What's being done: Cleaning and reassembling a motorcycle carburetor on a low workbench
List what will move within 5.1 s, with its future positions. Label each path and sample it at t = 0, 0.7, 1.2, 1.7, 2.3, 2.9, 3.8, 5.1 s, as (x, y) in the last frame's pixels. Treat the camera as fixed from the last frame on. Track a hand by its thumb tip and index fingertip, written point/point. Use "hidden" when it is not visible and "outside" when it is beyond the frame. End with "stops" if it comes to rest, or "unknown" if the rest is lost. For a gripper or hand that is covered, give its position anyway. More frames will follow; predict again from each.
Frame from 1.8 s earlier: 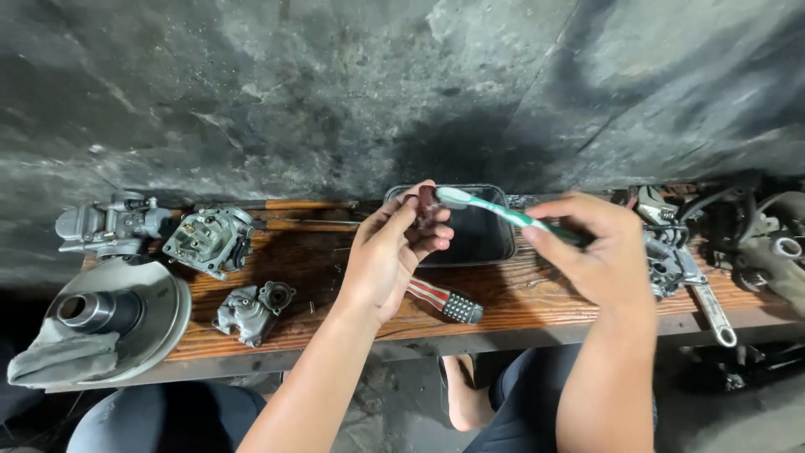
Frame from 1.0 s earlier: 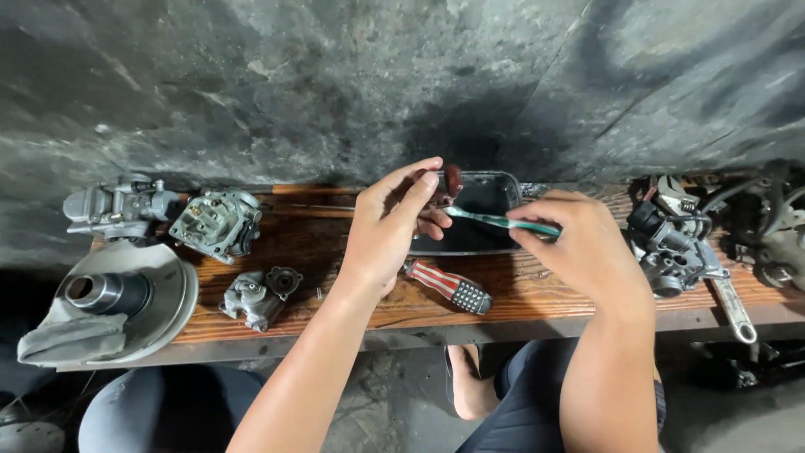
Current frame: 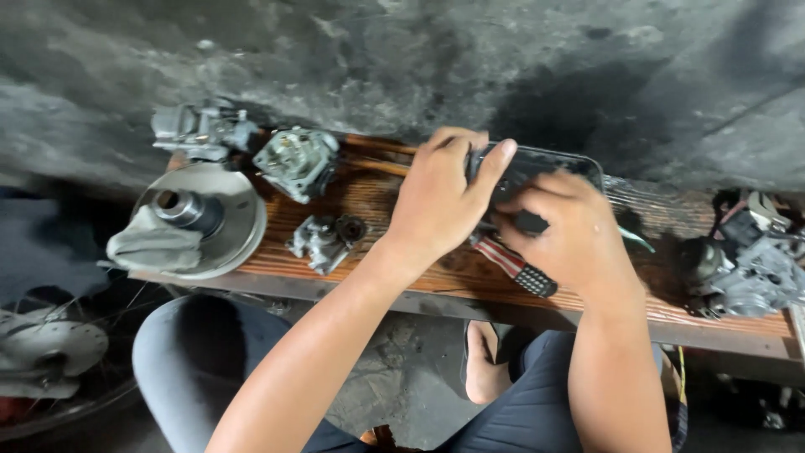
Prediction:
dark red carburetor float: (456, 203) (316, 230) (210, 285) (170, 352) (228, 319) (186, 334) (186, 324) (169, 310)
small grey rag: (153, 244) (147, 256) (142, 265) (198, 261) (214, 310) (246, 341) (254, 333) (259, 287)
left hand: (507, 150)/(486, 146) (138, 240)/(78, 207) (84, 301)/(73, 276) (124, 289)/(178, 278) (183, 376)/(181, 334) (216, 381)/(166, 361) (179, 331)/(173, 320) (200, 332)/(138, 288)
right hand: (488, 218)/(506, 209) (330, 225)/(340, 222) (223, 273)/(227, 270) (189, 345)/(204, 343) (246, 312)/(261, 308) (218, 331)/(237, 327) (210, 328)/(219, 320) (201, 330)/(197, 297)

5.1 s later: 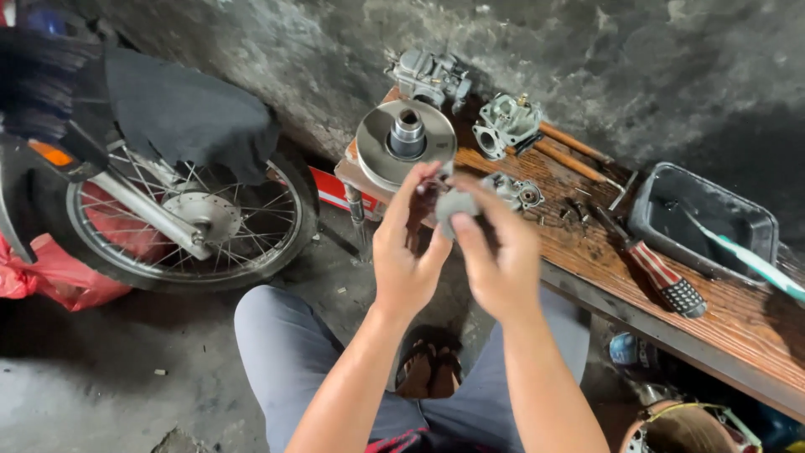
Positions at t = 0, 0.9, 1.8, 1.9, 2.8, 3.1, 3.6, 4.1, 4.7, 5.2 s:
dark red carburetor float: (431, 189) (440, 197) (401, 180) (418, 184) (657, 259) (654, 258) (651, 258) (632, 258) (639, 261) (642, 261)
small grey rag: (455, 209) (472, 191) (419, 154) (439, 152) stops
left hand: (445, 214)/(418, 164) (431, 205)/(451, 183) (405, 196)/(383, 169) (429, 205)/(399, 172) (609, 193)/(607, 193) (599, 176)/(597, 185) (595, 179)/(594, 188) (664, 182)/(696, 182) (694, 213)/(689, 225) (666, 198)/(682, 213)
right hand: (457, 210)/(452, 188) (472, 188)/(472, 165) (440, 149)/(432, 139) (456, 161)/(444, 143) (649, 272)/(678, 249) (638, 268)/(667, 250) (635, 270)/(668, 251) (618, 269)/(650, 250) (622, 274)/(660, 254) (630, 275)/(660, 256)

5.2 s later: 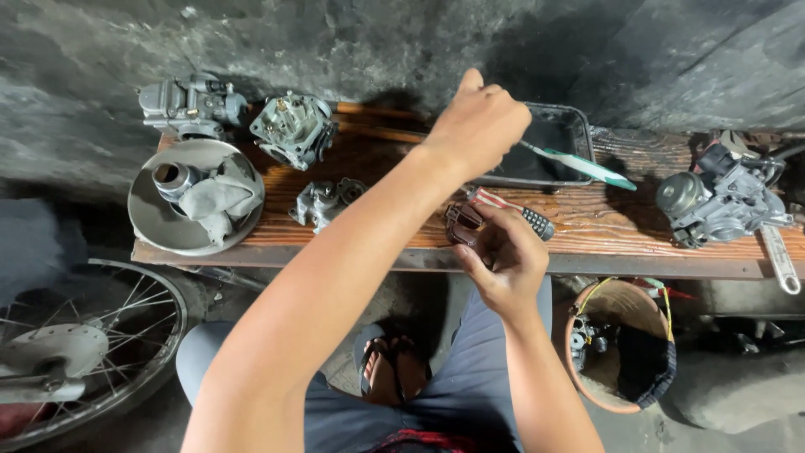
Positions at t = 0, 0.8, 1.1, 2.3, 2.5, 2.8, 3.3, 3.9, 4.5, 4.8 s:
dark red carburetor float: (464, 224) (466, 223) (473, 228) (398, 226) stops
left hand: (479, 138)/(496, 148) (460, 108)/(466, 114) (426, 120)/(421, 121) (189, 188)/(199, 201) (183, 193)/(202, 204) (188, 208)/(204, 210) (179, 212)/(198, 218) (221, 212)/(206, 218) (205, 228)/(196, 228) (209, 231)/(202, 227)
right hand: (459, 243)/(478, 211) (461, 243)/(478, 208) (466, 239)/(481, 204) (400, 248)/(409, 209) stops

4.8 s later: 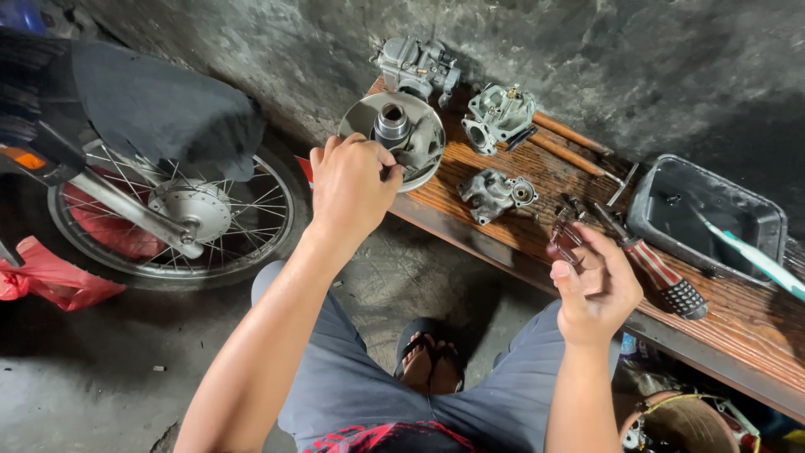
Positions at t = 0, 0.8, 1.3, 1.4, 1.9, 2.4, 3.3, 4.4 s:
dark red carburetor float: (565, 243) (565, 243) (564, 246) (561, 243) (562, 244) (559, 243) (560, 243) (547, 234)
left hand: (394, 175)/(389, 169) (385, 183)/(389, 178) (413, 167)/(413, 164) (416, 178)/(414, 161) (416, 166)/(413, 166) (418, 168)/(406, 155) (410, 163)/(407, 173) (514, 240)/(524, 228)
right hand: (560, 258)/(583, 233) (558, 260)/(581, 233) (554, 259)/(576, 234) (552, 259)/(577, 233) (551, 259)/(578, 231) (554, 259)/(577, 233) (551, 257)/(576, 230) (530, 250)/(576, 220)

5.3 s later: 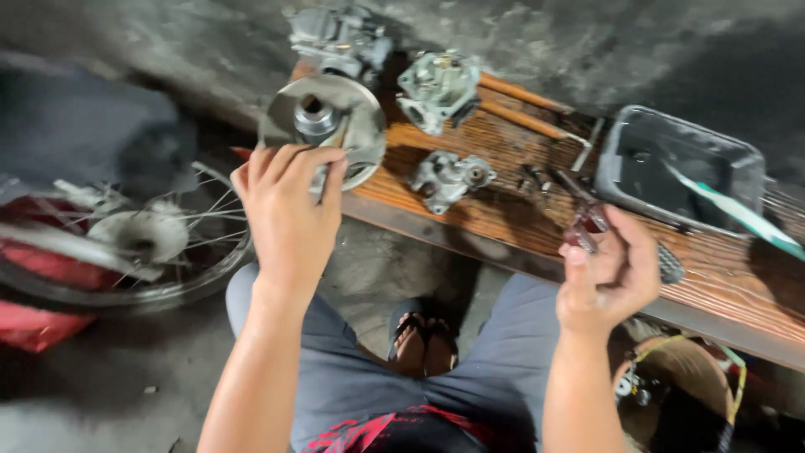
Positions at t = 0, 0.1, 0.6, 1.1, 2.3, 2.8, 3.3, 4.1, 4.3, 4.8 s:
dark red carburetor float: (585, 229) (586, 228) (584, 228) (643, 256) (607, 253) (622, 255) (613, 257) (612, 250) (610, 252) (608, 245)
left hand: (340, 160)/(342, 159) (340, 163)/(337, 160) (334, 152)/(341, 146) (464, 194)/(470, 182) (568, 178)/(561, 180) (663, 164)/(662, 176) (678, 147)/(659, 165) (598, 134)/(600, 133) (363, 139)/(359, 135) (314, 166)/(317, 168)
right hand: (574, 251)/(610, 214) (579, 246)/(613, 216) (577, 246)/(607, 216) (641, 283)/(664, 244) (600, 272)/(635, 238) (604, 271)/(639, 230) (602, 277)/(638, 239) (610, 271)/(638, 237) (608, 273)/(637, 241) (605, 268)/(632, 234)

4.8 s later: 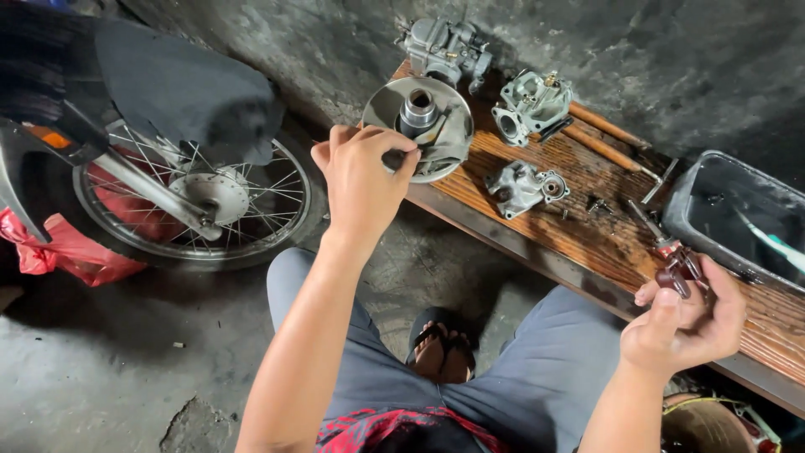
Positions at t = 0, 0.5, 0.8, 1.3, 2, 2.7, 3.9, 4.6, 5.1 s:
dark red carburetor float: (678, 271) (676, 269) (673, 267) (671, 267) (669, 267) (667, 264) (631, 257) (602, 292) (593, 285)
left hand: (412, 152)/(414, 154) (410, 155)/(419, 154) (409, 158)/(409, 162) (390, 159)/(410, 157) (396, 154)/(405, 150) (415, 153)/(411, 145) (420, 149)/(424, 147) (583, 278)/(581, 265) (569, 280)/(568, 253)
right hand: (674, 290)/(703, 264) (671, 288)/(699, 263) (668, 289)/(700, 263) (665, 287)/(695, 263) (665, 287)/(692, 263) (660, 286)/(688, 261) (615, 271)/(658, 245) (583, 309)/(644, 261) (572, 308)/(627, 257)

